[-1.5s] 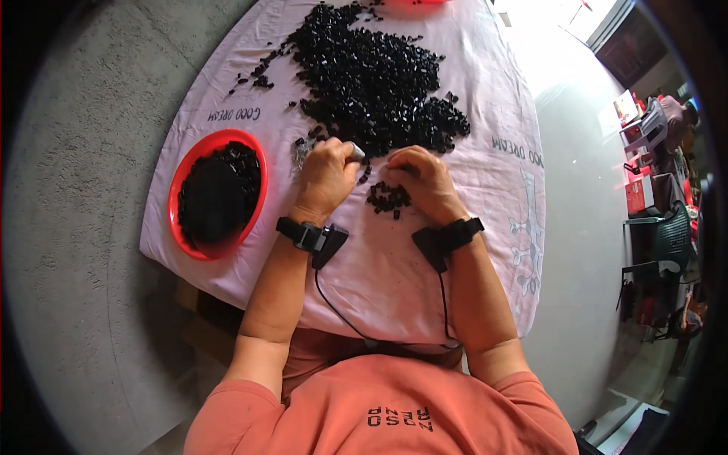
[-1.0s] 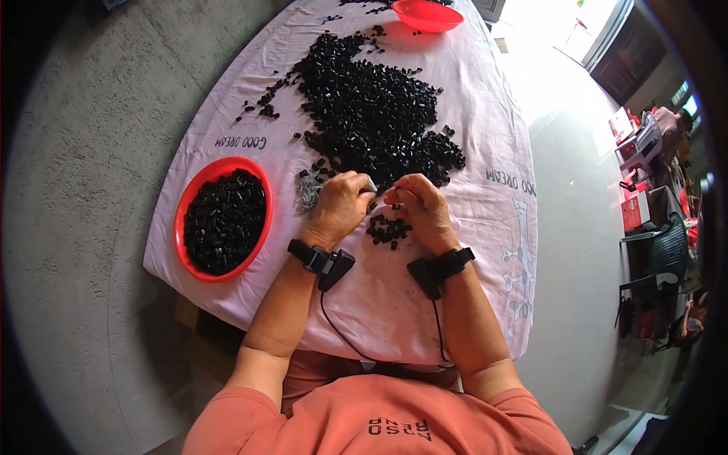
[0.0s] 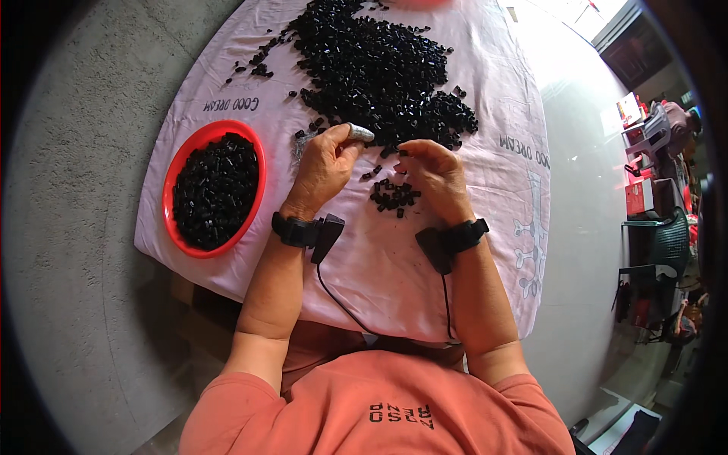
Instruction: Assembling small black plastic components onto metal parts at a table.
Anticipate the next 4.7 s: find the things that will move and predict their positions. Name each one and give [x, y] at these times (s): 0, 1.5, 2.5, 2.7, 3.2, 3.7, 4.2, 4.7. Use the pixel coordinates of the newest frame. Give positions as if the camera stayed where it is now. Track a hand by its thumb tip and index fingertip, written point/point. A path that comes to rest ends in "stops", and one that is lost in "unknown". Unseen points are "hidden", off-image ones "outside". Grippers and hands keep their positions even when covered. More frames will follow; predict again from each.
thin metal spring pin: hidden hidden [388, 157] [388, 158] [391, 160] [396, 153] [403, 148] [395, 153]
left hand: [359, 144]/[366, 137] [353, 154]/[355, 148] [387, 156]/[385, 152] [387, 157]/[385, 153] [390, 162]/[388, 154] [374, 148]/[375, 143] [380, 173]/[376, 164] [378, 155]/[384, 149]

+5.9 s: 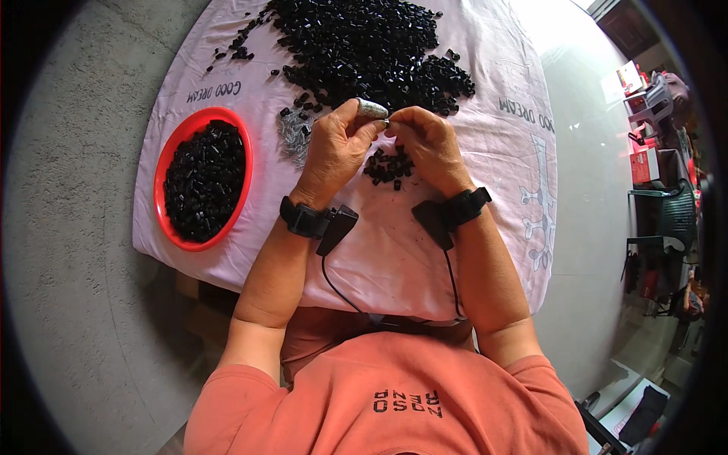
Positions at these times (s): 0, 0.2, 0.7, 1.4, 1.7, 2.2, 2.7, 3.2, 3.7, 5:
left hand: [381, 121]/[382, 118] [382, 120]/[386, 115] [376, 122]/[382, 119] [382, 125]/[387, 120] [388, 136]/[390, 118] [387, 134]/[386, 114] [386, 129]/[388, 114] [382, 125]/[382, 113] [352, 108]/[351, 92] [356, 147]/[354, 142]
right hand: [392, 127]/[389, 125] [394, 128]/[387, 124] [393, 133]/[392, 122] [391, 134]/[394, 122] [394, 128]/[398, 121] [396, 125]/[394, 119] [388, 133]/[382, 116] [395, 126]/[389, 110] [389, 136]/[387, 125] [391, 138]/[386, 125]

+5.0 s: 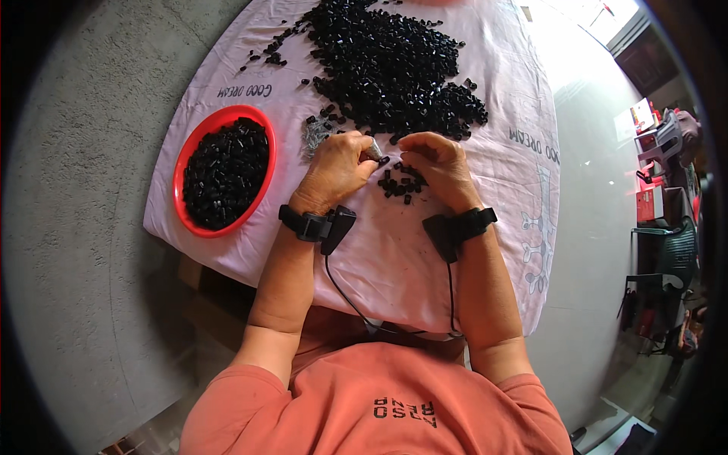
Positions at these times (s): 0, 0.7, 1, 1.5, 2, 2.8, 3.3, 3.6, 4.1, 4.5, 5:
small black plastic insert: [383, 160] [397, 147] [413, 136] [414, 135] [410, 136] [407, 136] [407, 138] [407, 139] [404, 142] [400, 145] [399, 147]
left hand: [370, 161]/[369, 156] [395, 150]/[393, 142] [348, 122]/[352, 112] [360, 138]/[367, 126] [339, 145]/[341, 135] [344, 142]/[345, 136] [350, 140]/[347, 136] [356, 146]/[355, 141] [358, 128]/[361, 122] [387, 138]/[389, 134] [394, 142]/[394, 138]
right hand: [404, 156]/[400, 144] [401, 157]/[399, 148] [413, 143]/[412, 134] [412, 141]/[408, 131] [412, 143]/[406, 133] [409, 144]/[406, 132] [409, 144]/[405, 135] [411, 145]/[405, 135] [407, 148]/[401, 140] [404, 151]/[398, 143] [404, 154]/[397, 145]

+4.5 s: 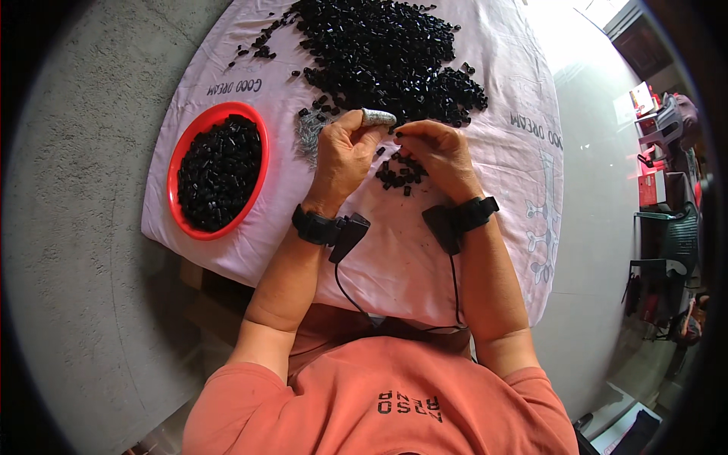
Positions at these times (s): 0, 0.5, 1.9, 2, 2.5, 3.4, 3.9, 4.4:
black plastic cap: [368, 130] [368, 130] [368, 130] [368, 130] [368, 130] [376, 135] [383, 129] [393, 130]
left hand: [384, 127]/[387, 123] [392, 131]/[393, 127] [357, 121]/[357, 112] [360, 130]/[359, 120] [362, 132]/[359, 126] [368, 137]/[363, 128] [372, 132]/[373, 126] [384, 130]/[390, 125]

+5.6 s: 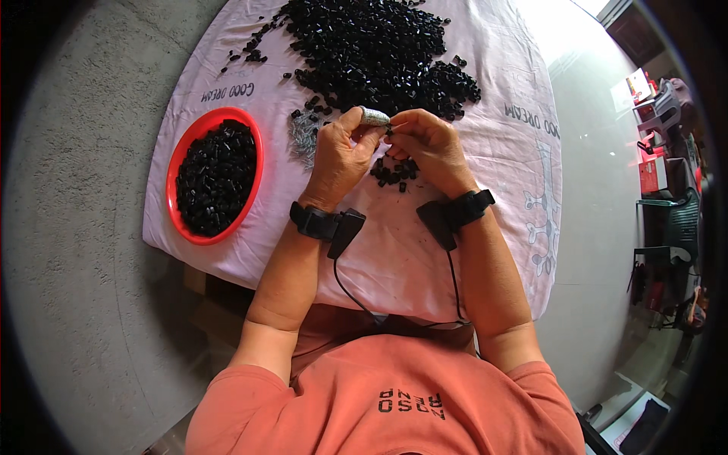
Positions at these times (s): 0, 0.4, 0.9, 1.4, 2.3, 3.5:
black plastic cap: [388, 129] [389, 132] [386, 131] [385, 132] [225, 126] hidden
left hand: [384, 128]/[382, 125] [386, 141]/[387, 125] [387, 142]/[385, 122] [386, 137]/[387, 122] [233, 119]/[225, 112] [386, 144]/[390, 136]
right hand: [393, 138]/[389, 123] [394, 137]/[395, 123] [394, 134]/[393, 119] [388, 139]/[385, 121] [401, 147]/[401, 136] [408, 127]/[402, 125]

